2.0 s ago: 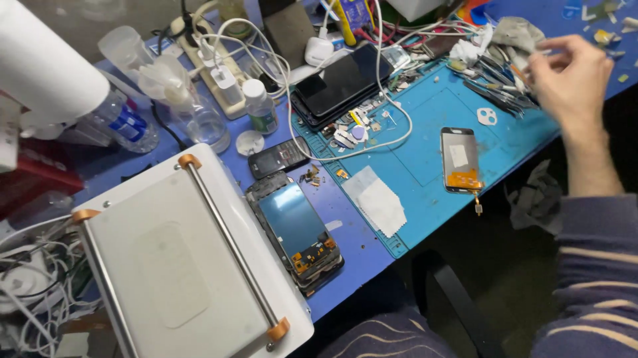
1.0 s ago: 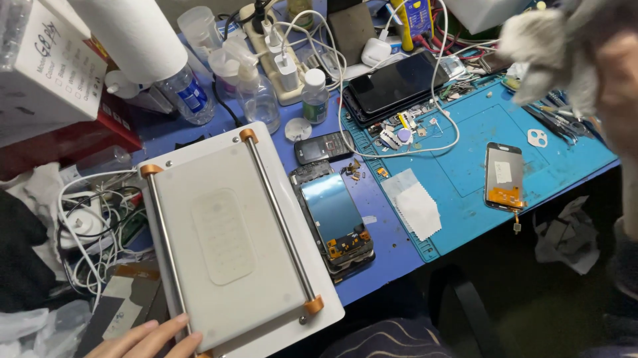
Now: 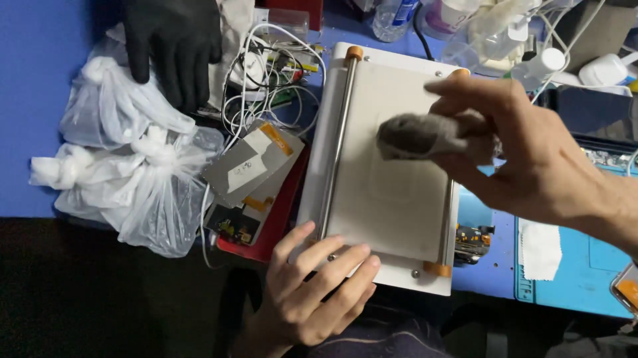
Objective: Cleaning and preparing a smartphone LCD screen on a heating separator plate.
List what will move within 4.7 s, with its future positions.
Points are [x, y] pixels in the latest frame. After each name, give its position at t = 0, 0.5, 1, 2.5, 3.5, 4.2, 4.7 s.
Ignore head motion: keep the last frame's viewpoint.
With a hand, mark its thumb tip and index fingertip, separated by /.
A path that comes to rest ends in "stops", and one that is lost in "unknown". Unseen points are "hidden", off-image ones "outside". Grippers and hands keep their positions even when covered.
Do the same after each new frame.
grey cleaning rag: [423, 137] [370, 75] [390, 24] [370, 165] [521, 283] [563, 234] hidden
left hand: [370, 280]/[374, 261] [374, 283]/[370, 255] [373, 287]/[365, 256] [374, 286]/[366, 258] [370, 281]/[361, 244] [322, 288]/[315, 272] [354, 266]/[336, 251]
right hand: [443, 161]/[437, 92] [388, 76]/[358, 70] [421, 42]/[381, 50] [393, 143]/[348, 158] [516, 308]/[483, 301] [460, 262]/[421, 235] [554, 260]/[531, 246]

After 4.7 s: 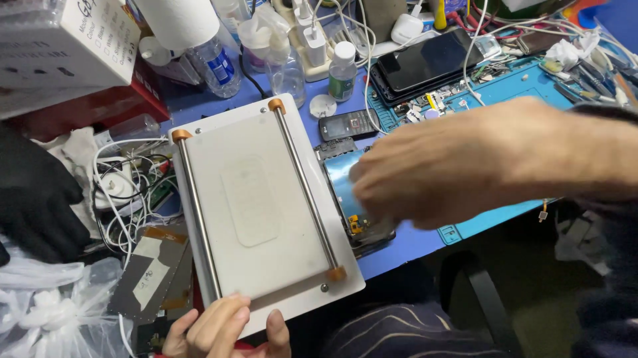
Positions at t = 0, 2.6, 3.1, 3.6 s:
grey-backed phone LCD with tape label and orange flex cable: hidden [540, 156] [559, 157] [514, 90]
right hand: [394, 224]/[375, 220] [533, 161]/[569, 126] [567, 142]/[592, 117] [533, 59]/[528, 24]

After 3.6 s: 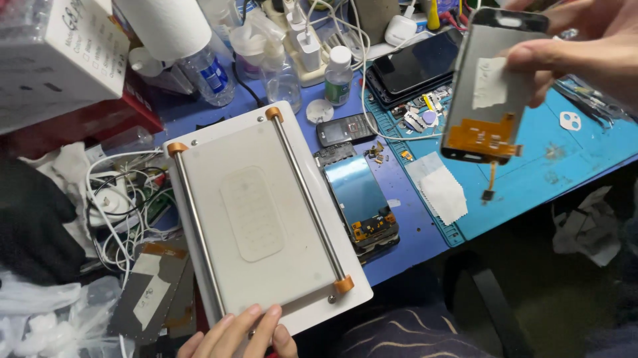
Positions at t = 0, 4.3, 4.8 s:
left hand: [275, 328]/[273, 314] [211, 293]/[177, 201] [214, 276]/[166, 199]

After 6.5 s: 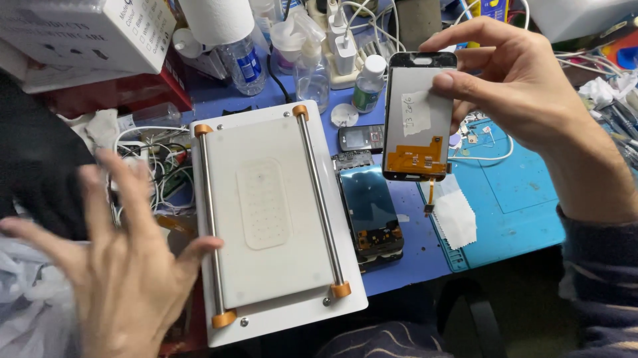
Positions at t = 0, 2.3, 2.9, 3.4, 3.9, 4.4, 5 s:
grey-backed phone LCD with tape label and orange flex cable: [419, 116] [431, 117] [413, 124] [410, 123] [406, 125] [401, 128] [400, 131]
left hand: [224, 241]/[131, 153] [197, 318]/[173, 277] [186, 351]/[175, 291] [202, 336]/[198, 323] [233, 354]/[224, 317] [258, 313]/[248, 299] [293, 315]/[281, 286]
right hand: [439, 80]/[427, 52] [462, 81]/[454, 40] [430, 89]/[419, 58] [427, 90]/[416, 59] [423, 91]/[413, 62] [419, 92]/[410, 62] [416, 96]/[406, 67]

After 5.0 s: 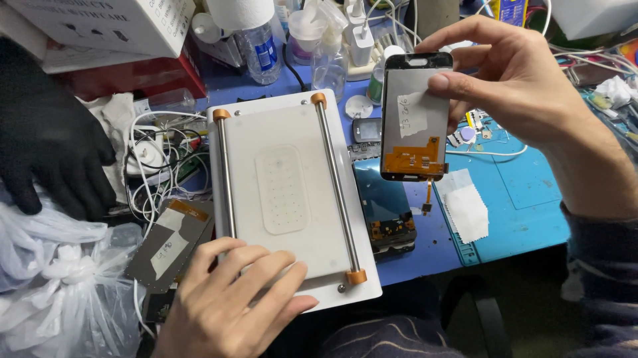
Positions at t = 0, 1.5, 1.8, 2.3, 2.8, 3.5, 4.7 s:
grey-backed phone LCD with tape label and orange flex cable: [416, 117] [400, 117] [326, 144] [277, 183] [282, 187] [275, 196] [275, 199]
left hand: [310, 297]/[297, 269] [245, 259]/[233, 241] [251, 257]/[237, 235] [243, 249]/[235, 235] [260, 258]/[245, 238] [255, 257]/[247, 232] [283, 256]/[266, 171]
right hand: [434, 81]/[423, 53] [415, 80]/[406, 48] [338, 110]/[324, 75] [279, 159]/[262, 129] [277, 167]/[279, 138] [271, 173]/[277, 145] [445, 133]/[447, 118]

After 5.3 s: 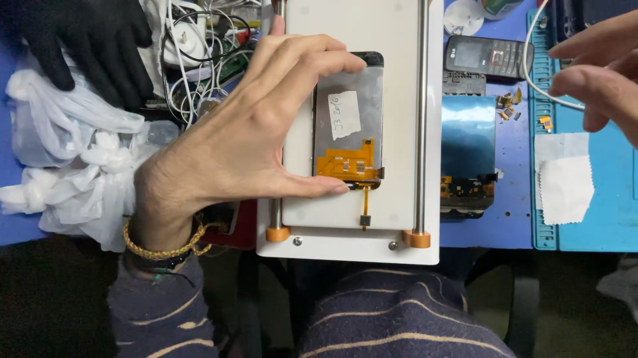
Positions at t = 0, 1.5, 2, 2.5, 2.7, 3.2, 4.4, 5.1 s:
grey-backed phone LCD with tape label and orange flex cable: [349, 120] hidden [338, 140] [348, 123] [350, 117] [357, 103] [349, 99] [355, 118]
right hand: [563, 77]/[566, 51] [378, 322]/[371, 304] [380, 235]/[404, 248] [401, 258]/[444, 289] [530, 242]/[522, 255] [402, 201]/[380, 122] [387, 175]/[369, 103] [421, 184]/[411, 131]

